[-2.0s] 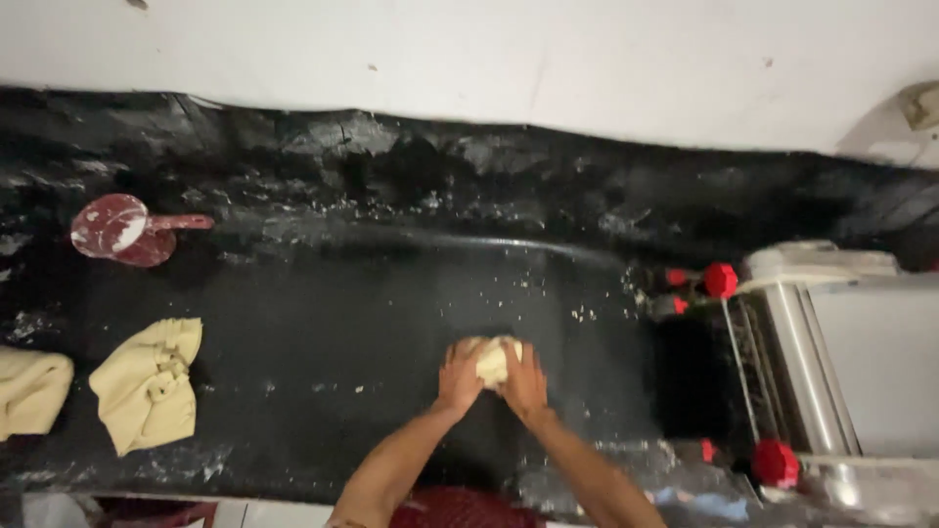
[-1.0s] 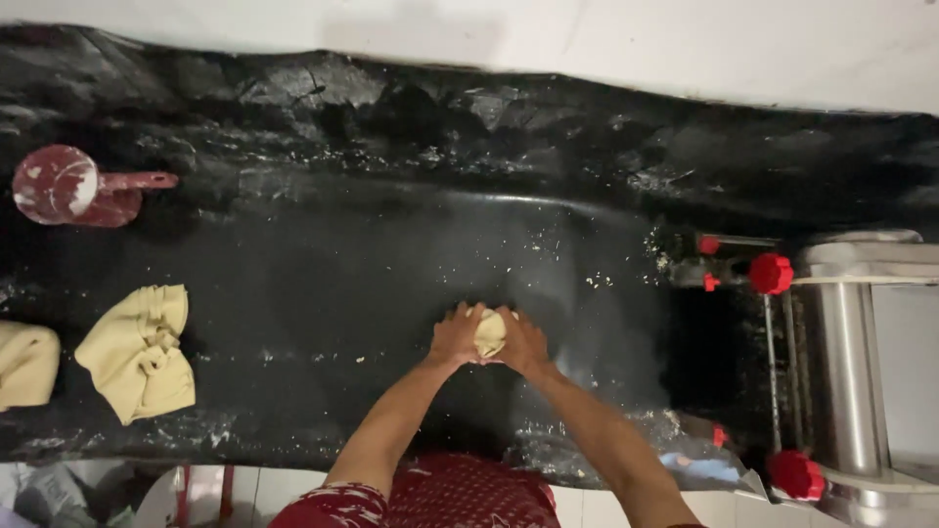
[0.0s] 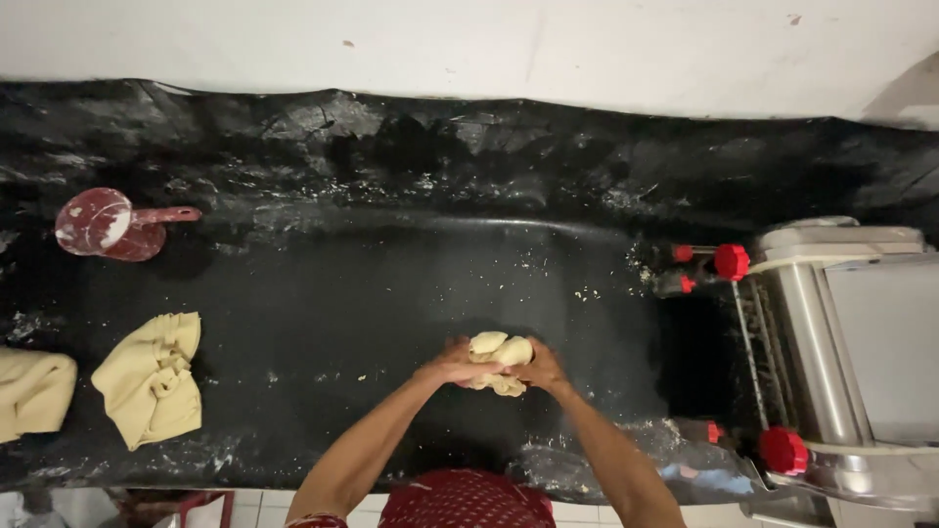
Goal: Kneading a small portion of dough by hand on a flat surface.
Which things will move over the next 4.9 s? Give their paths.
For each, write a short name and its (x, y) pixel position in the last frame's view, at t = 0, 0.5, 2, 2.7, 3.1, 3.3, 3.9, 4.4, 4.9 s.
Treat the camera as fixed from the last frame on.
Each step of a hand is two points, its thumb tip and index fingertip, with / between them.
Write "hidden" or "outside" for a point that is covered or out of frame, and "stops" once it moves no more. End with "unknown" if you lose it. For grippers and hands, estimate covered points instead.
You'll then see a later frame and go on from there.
small lump of pale yellow dough: (497, 361) (514, 371) (491, 349) (488, 343) (479, 337) (476, 343) (477, 355) (482, 358) (474, 370)
left hand: (502, 365)/(469, 344) (509, 314)/(483, 314) (493, 363)/(476, 314) (498, 357)/(484, 316) (489, 358)/(460, 314) (484, 357)/(462, 325) (484, 378)/(473, 323) (483, 375)/(469, 342) (470, 398)/(470, 344)
right hand: (500, 370)/(513, 350) (510, 377)/(511, 357) (490, 377)/(496, 334) (494, 352)/(491, 319) (496, 350)/(476, 317) (483, 366)/(469, 325) (480, 394)/(485, 339) (485, 384)/(491, 347) (482, 395)/(475, 337)

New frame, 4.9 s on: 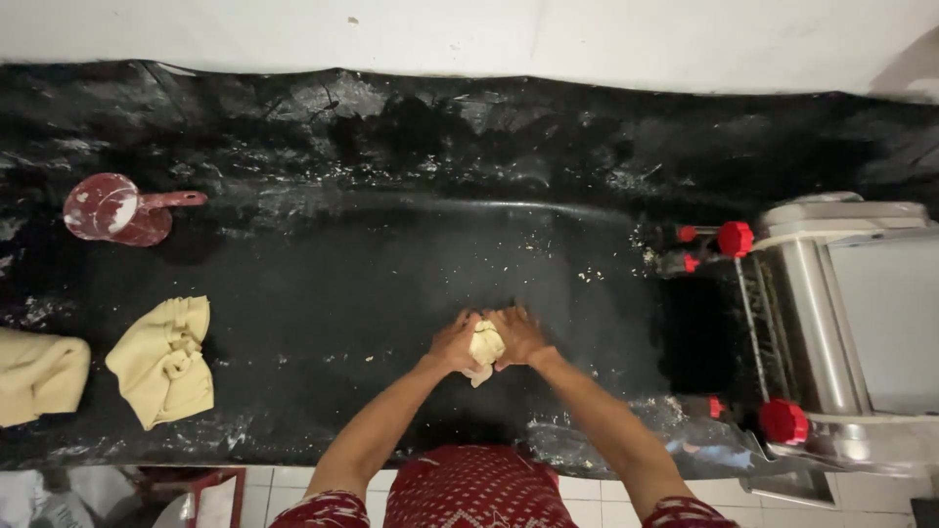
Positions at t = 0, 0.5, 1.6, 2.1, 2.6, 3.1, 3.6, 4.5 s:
small lump of pale yellow dough: (486, 348) (481, 337) (486, 330) (488, 318) (507, 309) (500, 318) (506, 308) (498, 331)
left hand: (482, 374)/(482, 322) (476, 352)/(473, 313) (492, 357)/(473, 315) (482, 329)/(467, 319) (511, 318)/(477, 286) (499, 328)/(478, 298) (500, 300)/(498, 269) (506, 336)/(480, 306)
right hand: (495, 371)/(486, 315) (486, 348)/(491, 316) (484, 360)/(502, 306) (479, 333)/(502, 298) (503, 331)/(534, 287) (503, 332)/(509, 302) (507, 316)/(527, 299) (493, 351)/(505, 316)

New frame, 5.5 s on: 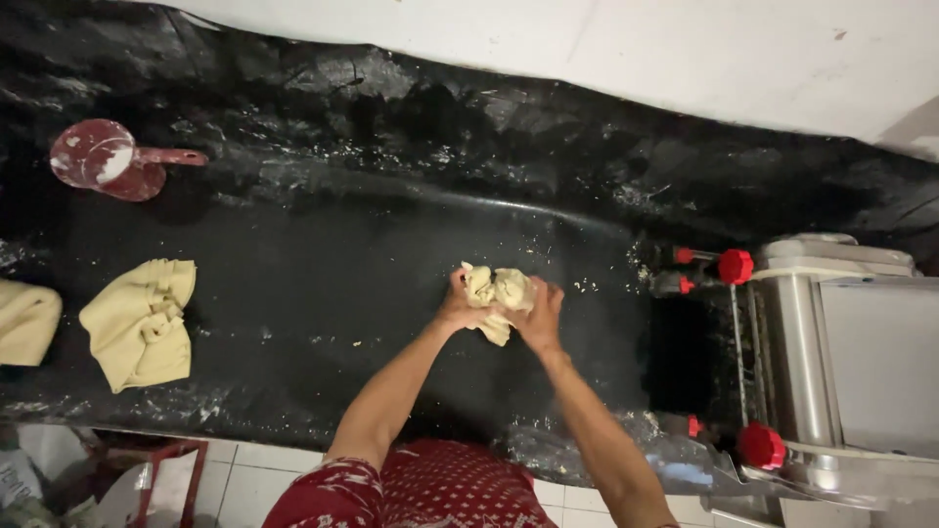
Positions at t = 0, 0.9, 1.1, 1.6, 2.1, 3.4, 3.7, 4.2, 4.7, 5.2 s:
small lump of pale yellow dough: (494, 296) (500, 294) (496, 300) (514, 311) (512, 293) (485, 329) (479, 331) (470, 335) (473, 327) (473, 319)
left hand: (497, 312)/(467, 273) (491, 290)/(485, 259) (491, 302)/(486, 268) (532, 307)/(522, 285) (527, 270)/(512, 260) (481, 331)/(459, 305) (469, 325)/(451, 300) (458, 302)/(444, 293) (460, 308)/(449, 308) (483, 338)/(463, 317)
right hand: (497, 310)/(530, 277) (493, 298)/(511, 265) (482, 322)/(493, 300) (526, 319)/(529, 296) (519, 295)/(516, 295) (513, 335)/(534, 312) (494, 324)/(511, 314) (474, 339)/(482, 323) (473, 298)/(486, 290) (484, 289)/(502, 287)

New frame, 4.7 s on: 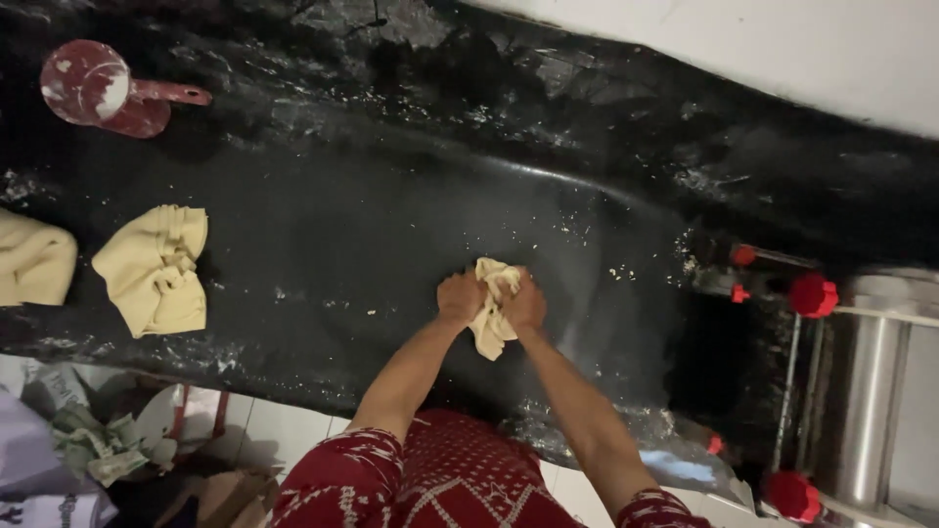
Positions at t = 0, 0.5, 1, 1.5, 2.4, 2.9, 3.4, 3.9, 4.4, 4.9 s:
small lump of pale yellow dough: (494, 305) (496, 300) (497, 301) (496, 284) (498, 289) (481, 289) (474, 297) stops
left hand: (483, 281)/(471, 278) (505, 329)/(486, 298) (500, 294)/(469, 285) (485, 276)/(473, 257) (509, 305)/(481, 293) (490, 308)/(461, 291) (486, 323)/(450, 294) (485, 329)/(453, 300) (494, 333)/(477, 308) (476, 335)/(469, 315)
right hand: (498, 277)/(513, 268) (510, 267)/(530, 264) (502, 313)/(518, 282) (509, 268)/(523, 252) (522, 302)/(537, 293) (502, 315)/(521, 290) (496, 321)/(517, 298) (492, 303)/(509, 297) (493, 300)/(519, 295) (568, 426)/(576, 413)

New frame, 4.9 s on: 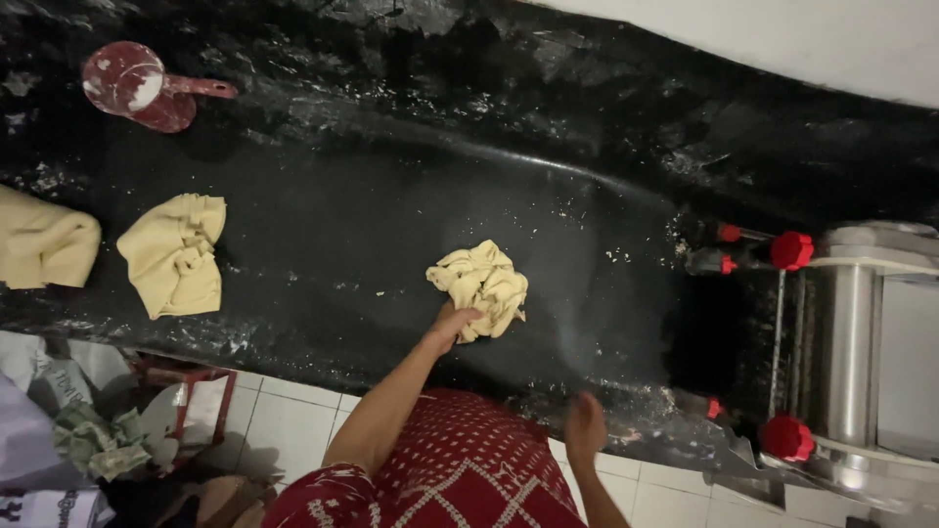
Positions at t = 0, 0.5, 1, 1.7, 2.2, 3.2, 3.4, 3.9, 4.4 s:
left hand: (482, 315)/(475, 300) (486, 327)/(458, 297) (494, 320)/(465, 295) (489, 311)/(463, 286) (483, 305)/(467, 285) (454, 283)/(451, 273) (461, 292)/(445, 266) (463, 264)/(459, 249) (466, 253)/(457, 252)

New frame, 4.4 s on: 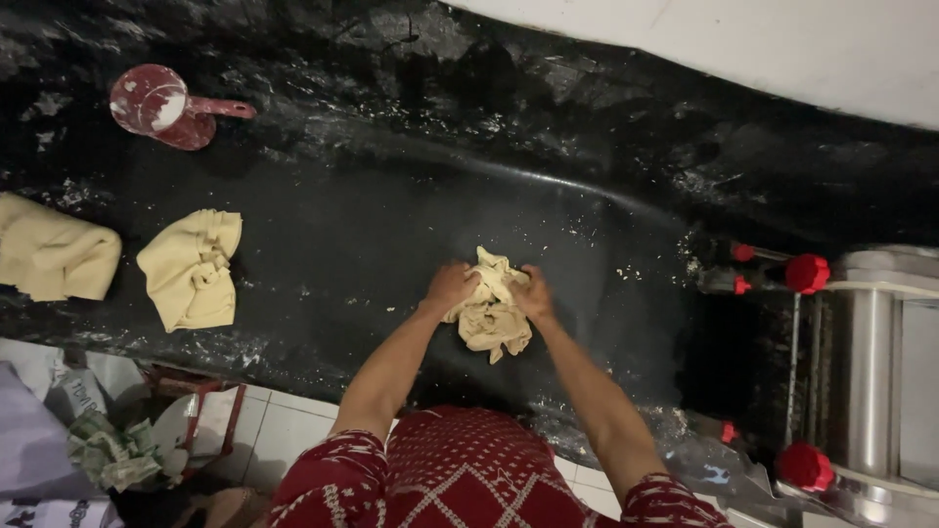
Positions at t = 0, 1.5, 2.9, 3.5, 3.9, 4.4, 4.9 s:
small lump of pale yellow dough: (491, 304) (486, 302) (480, 307) (477, 305) (475, 300) stops
left hand: (479, 272)/(470, 271) (489, 323)/(484, 341) (489, 338)/(469, 333) (480, 342)/(470, 328) (486, 339)/(475, 327) (494, 348)/(474, 321) (481, 342)/(471, 325)
right hand: (507, 281)/(521, 265) (511, 308)/(529, 300) (540, 393)/(539, 393) (488, 334)/(501, 322) (493, 300)/(505, 285) (493, 284)/(498, 275) (495, 281)/(506, 274)

